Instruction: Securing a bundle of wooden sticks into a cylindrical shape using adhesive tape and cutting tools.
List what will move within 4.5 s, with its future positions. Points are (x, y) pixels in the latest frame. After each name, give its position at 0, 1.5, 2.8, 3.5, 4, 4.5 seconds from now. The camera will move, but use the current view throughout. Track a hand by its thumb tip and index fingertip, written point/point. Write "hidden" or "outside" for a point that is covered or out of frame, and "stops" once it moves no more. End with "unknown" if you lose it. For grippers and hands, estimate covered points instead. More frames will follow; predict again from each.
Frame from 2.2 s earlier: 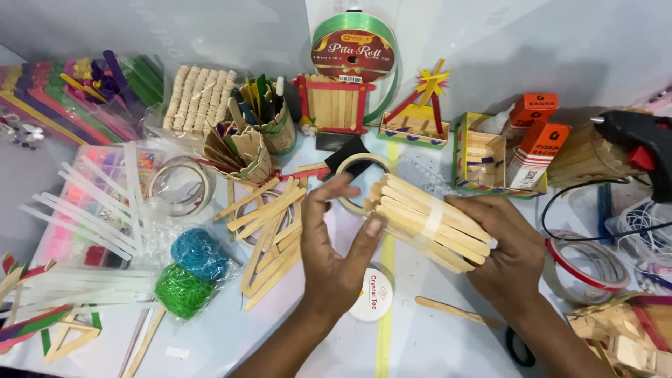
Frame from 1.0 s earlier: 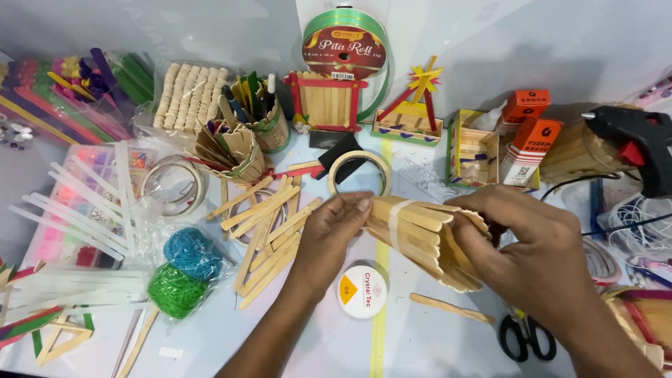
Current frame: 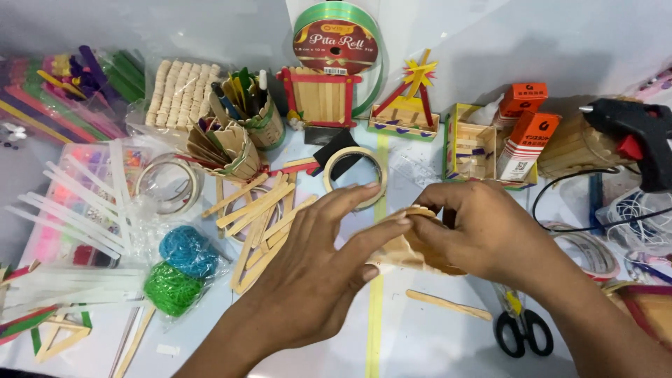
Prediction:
taped cylinder of wooden sticks: (412, 242) (406, 249) (420, 223) (402, 227) stops
left hand: (370, 263)/(400, 223) (396, 301)/(359, 199) (396, 275)/(360, 194) (378, 269)/(363, 192) (378, 266)/(365, 193) (370, 259)/(362, 193)
right hand: (417, 219)/(425, 235) (427, 238)/(447, 249) (453, 205)/(448, 199) (408, 231)/(427, 238) (400, 243)/(402, 242) (393, 248)/(390, 250)

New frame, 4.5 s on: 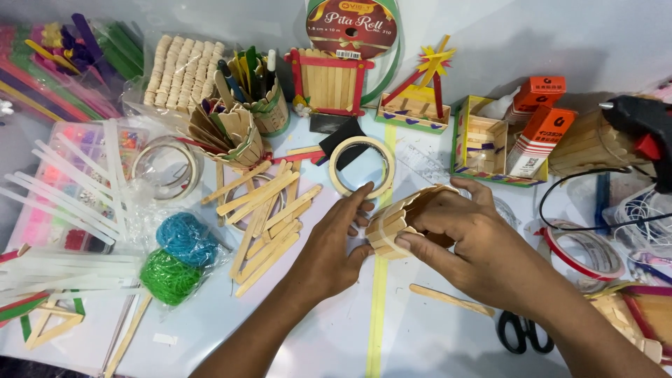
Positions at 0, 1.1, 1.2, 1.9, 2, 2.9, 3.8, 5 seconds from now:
taped cylinder of wooden sticks: (412, 223) (404, 247) (404, 248) (407, 254) (404, 254) (394, 254) (392, 252) (388, 239)
left hand: (375, 252)/(370, 184) (402, 283)/(384, 193) (404, 282)/(381, 194) (405, 276)/(379, 188) (403, 278)/(380, 187) (399, 277)/(375, 183) (399, 270)/(382, 182) (373, 274)/(368, 187)
right hand: (403, 243)/(399, 245) (378, 299)/(398, 289) (378, 306)/(385, 275) (412, 234)/(412, 204) (411, 231)/(416, 218) (404, 231)/(403, 224) (398, 228)/(404, 222) (418, 222)/(405, 212)

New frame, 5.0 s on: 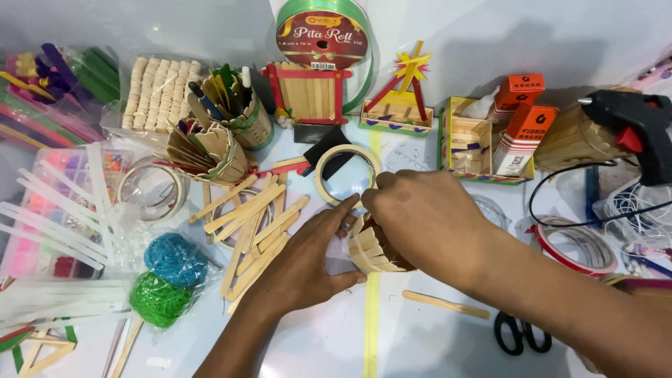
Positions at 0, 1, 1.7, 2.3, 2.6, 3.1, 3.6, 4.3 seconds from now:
taped cylinder of wooden sticks: (376, 246) (395, 235) (379, 229) (376, 233) (375, 236) (385, 240) stops
left hand: (363, 282)/(353, 195) (338, 256)/(333, 192) (337, 255)/(330, 188) (339, 257)/(332, 189) (335, 252)/(330, 188) (339, 253)/(345, 202) (350, 260)/(350, 203) (348, 259)/(348, 204)
right hand: (404, 227)/(391, 218) (406, 210)/(414, 194) (369, 251)/(397, 273) (369, 239)/(390, 262) (363, 252)/(369, 257) (385, 269)/(388, 264) (373, 261)/(371, 262) (373, 247)/(405, 276)

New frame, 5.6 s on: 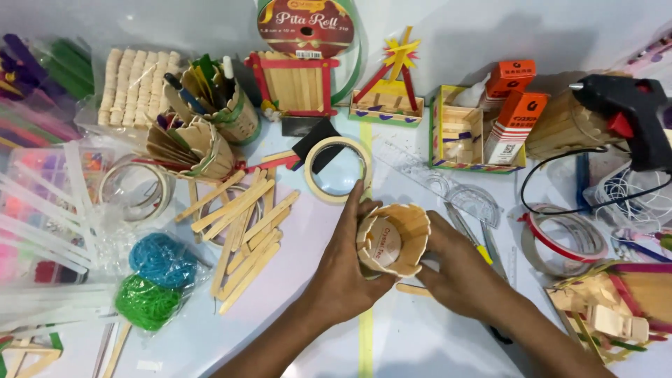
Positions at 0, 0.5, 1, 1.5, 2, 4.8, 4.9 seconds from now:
taped cylinder of wooden sticks: (393, 240) (394, 250) (357, 223) (345, 217) (339, 222) (354, 225) (358, 227)
white Crystal Tec spool: (382, 243) (381, 247) hidden hidden hidden hidden (358, 236)
left hand: (405, 275)/(355, 182) (398, 277)/(355, 184) (399, 281)/(384, 224) (378, 270)/(380, 222) (362, 275)/(376, 225) (386, 280)/(349, 200) (386, 280)/(346, 191)
right hand: (406, 264)/(389, 224) (392, 282)/(387, 234) (386, 279)/(387, 235) (391, 274)/(388, 237) (406, 258)/(395, 231) unknown

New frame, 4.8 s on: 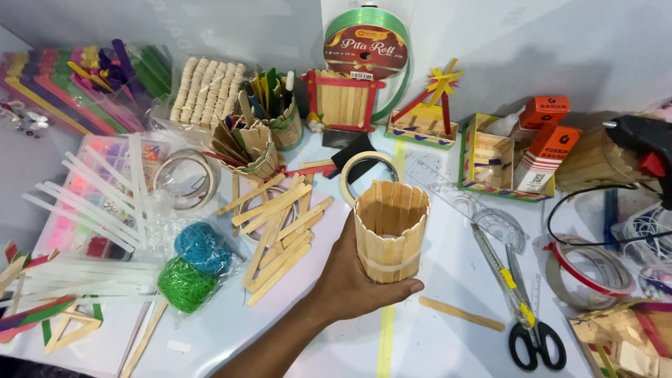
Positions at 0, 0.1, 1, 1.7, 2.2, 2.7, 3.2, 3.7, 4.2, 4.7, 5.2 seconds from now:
taped cylinder of wooden sticks: (391, 231) (394, 234) (392, 231) (395, 219) (392, 219) (399, 220) (406, 224) (404, 229) (402, 228) (395, 233) (390, 228)
left hand: (418, 285)/(387, 208) (418, 285)/(385, 199) (426, 295)/(398, 217) (413, 264)/(396, 211) (414, 264)/(401, 223) (412, 262)/(380, 207) (391, 240)/(375, 231) (382, 230)/(388, 226) (377, 227)/(385, 218) (369, 222)/(380, 226) (363, 219)/(368, 239)

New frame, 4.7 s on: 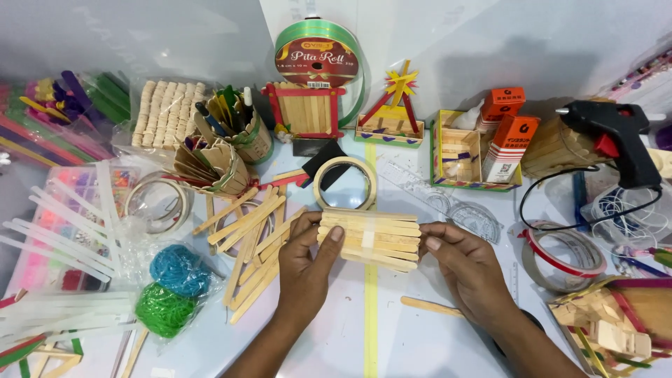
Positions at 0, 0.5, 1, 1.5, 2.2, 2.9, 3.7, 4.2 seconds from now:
taped cylinder of wooden sticks: (369, 238) (363, 233) (358, 235) (358, 229) (357, 242) (369, 251) (349, 231) (350, 233)
white Crystal Tec spool: hidden hidden hidden (411, 234) (462, 225) (475, 227) stops
silver and yellow utility knife: (477, 273) (477, 273) (477, 273) (477, 273) (477, 273) (477, 273) (477, 273) (466, 263)
left hand: (339, 231)/(352, 233) (333, 228)/(340, 247) (327, 225)/(339, 228) (327, 224)/(335, 246) (325, 226)/(300, 262) (364, 259)/(367, 247) (343, 242)/(305, 271) (346, 244)/(322, 272)
right hand: (431, 243)/(417, 229) (410, 265)/(408, 250) (411, 266)/(406, 250) (422, 252)/(419, 245) (461, 237)/(466, 221) (418, 252)/(415, 250) (475, 254)/(483, 249) (474, 272)/(478, 262)

